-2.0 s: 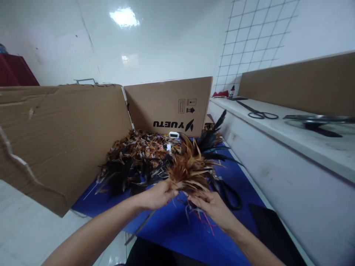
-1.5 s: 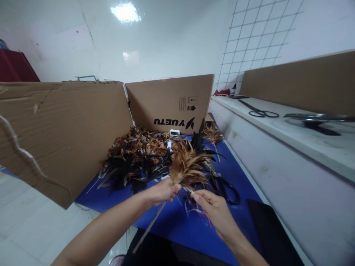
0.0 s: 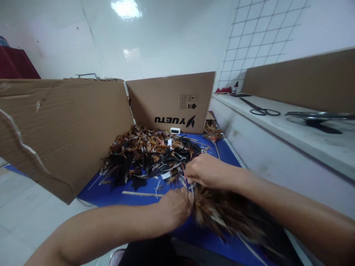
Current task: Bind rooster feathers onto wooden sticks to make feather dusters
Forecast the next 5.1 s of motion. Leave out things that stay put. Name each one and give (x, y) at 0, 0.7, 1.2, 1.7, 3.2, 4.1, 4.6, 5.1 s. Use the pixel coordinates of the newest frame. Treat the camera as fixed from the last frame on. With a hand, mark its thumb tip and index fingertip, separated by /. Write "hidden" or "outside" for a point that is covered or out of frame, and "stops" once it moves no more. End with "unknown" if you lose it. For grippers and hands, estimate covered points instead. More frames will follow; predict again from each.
brown and black feather duster on a wooden stick: (219, 208) (202, 171) (190, 167) hidden (186, 161) (178, 163) (179, 166) (180, 166)
left hand: (185, 204)/(190, 201) (180, 189)/(183, 188) (180, 184)/(181, 186) unknown

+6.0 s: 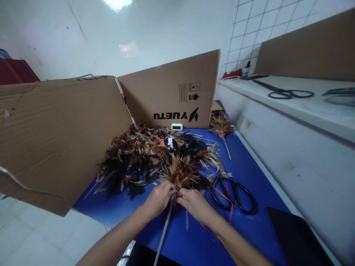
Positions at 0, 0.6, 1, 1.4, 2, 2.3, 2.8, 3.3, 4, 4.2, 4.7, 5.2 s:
left hand: (172, 191)/(175, 192) (176, 193)/(178, 196) (173, 188)/(175, 192) (175, 192)/(178, 196) (175, 195)/(175, 203) (174, 192)/(175, 200) (175, 195)/(173, 195) (172, 197)/(177, 200) (171, 203)/(176, 198) (171, 203)/(176, 199) (171, 203)/(175, 200) (168, 196)/(173, 194)
right hand: (178, 198)/(180, 203) (177, 199)/(181, 203) (179, 198)/(180, 204) (180, 195)/(181, 202) (181, 188)/(181, 196) (179, 194)/(176, 194) (175, 198)/(176, 206) (178, 194)/(172, 193) (177, 193)/(171, 192) (178, 193)/(172, 194) (178, 193)/(173, 194) (179, 193)/(178, 196)

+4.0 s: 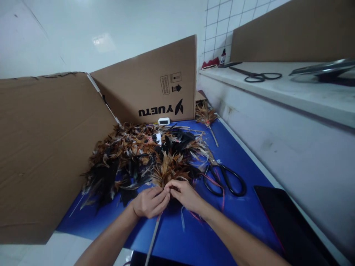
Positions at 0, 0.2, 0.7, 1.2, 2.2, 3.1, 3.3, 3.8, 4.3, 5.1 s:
brown and black feather duster on a wooden stick: (171, 170) (170, 171) (170, 172) (170, 172) (166, 177) (166, 178) (168, 172) stops
left hand: (166, 203)/(170, 197) (165, 204)/(170, 198) (166, 204)/(170, 199) (161, 197)/(167, 194) (151, 198)/(158, 196) (153, 195)/(154, 199) (157, 191)/(157, 193) (166, 190)/(168, 194) (168, 193)/(167, 194) (164, 194)/(168, 195)
right hand: (171, 191)/(164, 191) (171, 191)/(165, 193) (171, 191)/(167, 193) (172, 191)/(172, 195) (172, 197)/(172, 202) (174, 195)/(173, 199) (176, 188)/(175, 191) (181, 189)/(181, 193) (174, 197)/(175, 201) (172, 191)/(172, 196)

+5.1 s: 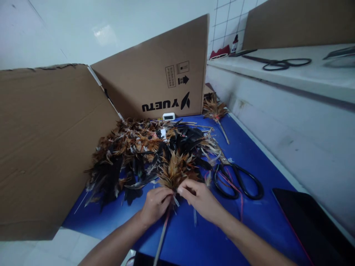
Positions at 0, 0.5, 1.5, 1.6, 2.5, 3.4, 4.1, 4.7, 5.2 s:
left hand: (171, 194)/(175, 196) (171, 196)/(175, 196) (170, 193)/(169, 194) (170, 192)/(167, 193) (172, 196)/(174, 194) (170, 196)/(175, 191) (167, 194)/(171, 195) (166, 197)/(170, 197) (163, 196)/(169, 195)
right hand: (180, 192)/(179, 197) (179, 193)/(171, 195) (176, 192)/(173, 198) (176, 192)/(173, 198) (177, 194)/(175, 199) (178, 192)/(175, 197) (176, 193)/(174, 199) (175, 195)/(173, 201) (174, 196)/(170, 201)

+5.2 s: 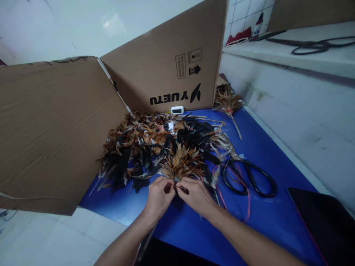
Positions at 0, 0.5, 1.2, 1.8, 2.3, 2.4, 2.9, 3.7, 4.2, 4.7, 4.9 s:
left hand: (169, 187)/(175, 186) (169, 185)/(172, 186) (169, 185)/(170, 186) (169, 187)/(169, 182) (175, 185)/(176, 186) (173, 184)/(173, 185) (169, 182)/(169, 183) (174, 188)/(178, 188) (178, 190)/(179, 191) stops
right hand: (180, 187)/(176, 192) (182, 186)/(180, 191) (184, 185)/(184, 192) (184, 185)/(182, 190) (183, 185)/(182, 190) (183, 185)/(181, 189) (184, 184)/(181, 188) (182, 181)/(179, 184) (180, 182)/(176, 185) (179, 186)/(177, 188) (181, 182)/(180, 188)

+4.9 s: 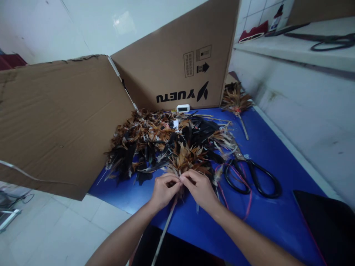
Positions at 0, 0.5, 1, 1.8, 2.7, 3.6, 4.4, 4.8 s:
left hand: (181, 182)/(182, 185) (179, 180)/(173, 174) (175, 179)/(174, 178) (188, 177)/(188, 178) (187, 178)/(181, 174) stops
right hand: (183, 176)/(182, 182) (183, 173)/(186, 179) (183, 173)/(185, 179) (192, 167)/(194, 174) (190, 172)/(192, 177) (185, 174)/(188, 173) (186, 173)/(189, 177) (184, 175)/(185, 173)

